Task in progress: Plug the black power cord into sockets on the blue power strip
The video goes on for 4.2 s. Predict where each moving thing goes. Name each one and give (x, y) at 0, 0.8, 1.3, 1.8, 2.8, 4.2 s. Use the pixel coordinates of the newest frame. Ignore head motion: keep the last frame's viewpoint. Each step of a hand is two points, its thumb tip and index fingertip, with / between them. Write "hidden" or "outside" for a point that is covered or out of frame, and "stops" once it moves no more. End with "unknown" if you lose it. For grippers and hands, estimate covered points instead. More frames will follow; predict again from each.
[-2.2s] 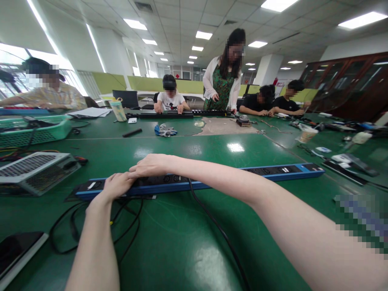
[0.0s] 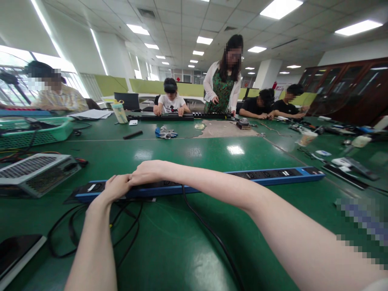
left hand: (133, 180)/(135, 182) (140, 176)/(140, 178) stops
right hand: (136, 181)/(137, 185) (148, 171)/(147, 173) (148, 177)/(148, 179) (147, 184)/(151, 184) (151, 182)/(154, 184) (150, 181)/(151, 182)

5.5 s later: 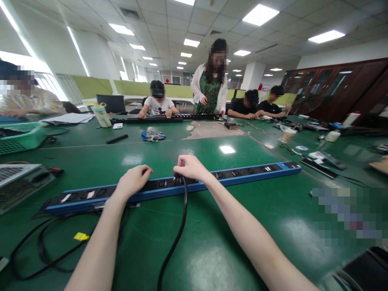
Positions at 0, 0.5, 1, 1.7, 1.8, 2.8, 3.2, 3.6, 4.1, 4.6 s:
black power cord: (182, 226) (171, 232) (169, 235) (168, 236) (168, 236) (168, 231) (169, 229) (169, 216) (199, 220) (201, 224)
left hand: (152, 171)/(152, 173) (167, 174)/(167, 176) (167, 174)/(167, 176) (168, 174)/(169, 176) (168, 174)/(169, 175) (168, 174)/(168, 176) (169, 174)/(168, 176) (166, 176)/(167, 174) (175, 169)/(174, 169) (192, 174)/(193, 175)
right hand: (176, 169)/(180, 169) (171, 175)/(174, 175) (168, 177)/(168, 175) (169, 178)/(170, 178) (169, 179)/(170, 179) (170, 176)/(170, 175) (170, 178)/(173, 175) (169, 175)/(174, 173) (202, 166)/(204, 165) (204, 171)/(206, 170)

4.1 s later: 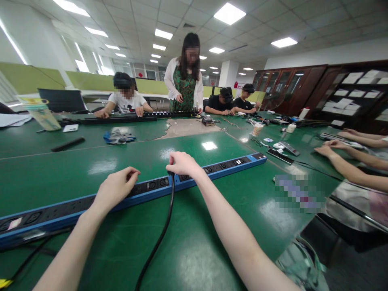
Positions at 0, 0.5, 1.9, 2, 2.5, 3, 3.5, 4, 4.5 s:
black power cord: (166, 227) (168, 231) (171, 244) (170, 244) (171, 241) (170, 240) (171, 238) (171, 235) (199, 219)
left hand: (139, 175)/(139, 174) (158, 178)/(160, 179) (163, 181)/(165, 178) stops
right hand: (169, 168)/(171, 166) (172, 173)/(174, 171) (171, 177)/(170, 174) (171, 178)/(170, 175) (170, 177)/(169, 175) (170, 177)/(169, 174) (171, 176)/(170, 174) (171, 178)/(173, 176) (205, 151)/(210, 150)

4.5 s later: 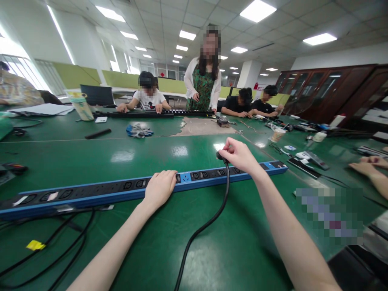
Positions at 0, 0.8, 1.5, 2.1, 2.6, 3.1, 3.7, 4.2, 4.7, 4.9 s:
black power cord: (209, 223) (205, 230) (204, 231) (203, 231) (203, 233) (203, 233) (203, 233) (225, 220) (232, 218) (228, 216)
right hand: (222, 152)/(226, 152) (215, 167)/(216, 166) (215, 169)/(215, 168) (214, 170)/(217, 168) (213, 169)/(218, 172) (213, 169)/(218, 173) (214, 169)/(218, 172) (231, 149)/(238, 158) (236, 159)/(243, 165) (236, 156)/(239, 162)

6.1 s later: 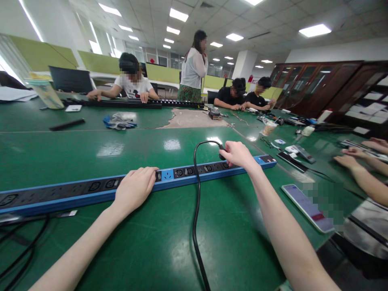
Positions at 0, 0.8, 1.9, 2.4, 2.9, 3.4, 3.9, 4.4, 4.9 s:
black power cord: (196, 212) (194, 212) (192, 211) (193, 209) (194, 210) (194, 208) (194, 207) (194, 208) (206, 202)
right hand: (221, 151)/(226, 153) (218, 159)/(220, 163) (215, 159)/(220, 161) (214, 158)/(221, 160) (214, 159)/(221, 162) (215, 157)/(221, 162) (214, 157)/(220, 163) (213, 158)/(219, 164) (225, 140)/(230, 150)

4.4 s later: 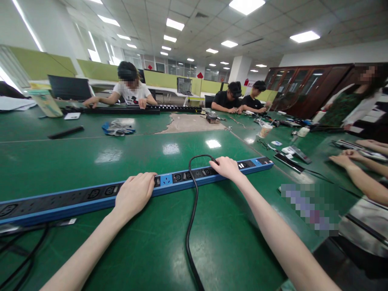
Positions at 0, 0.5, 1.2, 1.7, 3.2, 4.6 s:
black power cord: (193, 212) (205, 206) (201, 210) (200, 210) (214, 213) (215, 214)
left hand: (153, 180)/(157, 177) (153, 180)/(156, 176) (169, 180)/(171, 172) (224, 181)/(221, 167) (223, 178)/(219, 164) (223, 177)/(219, 164)
right hand: (211, 162)/(217, 167) (222, 145)/(227, 153) (244, 163)/(244, 161) (250, 154)/(251, 158) (233, 166)/(238, 166) (231, 166)/(236, 169)

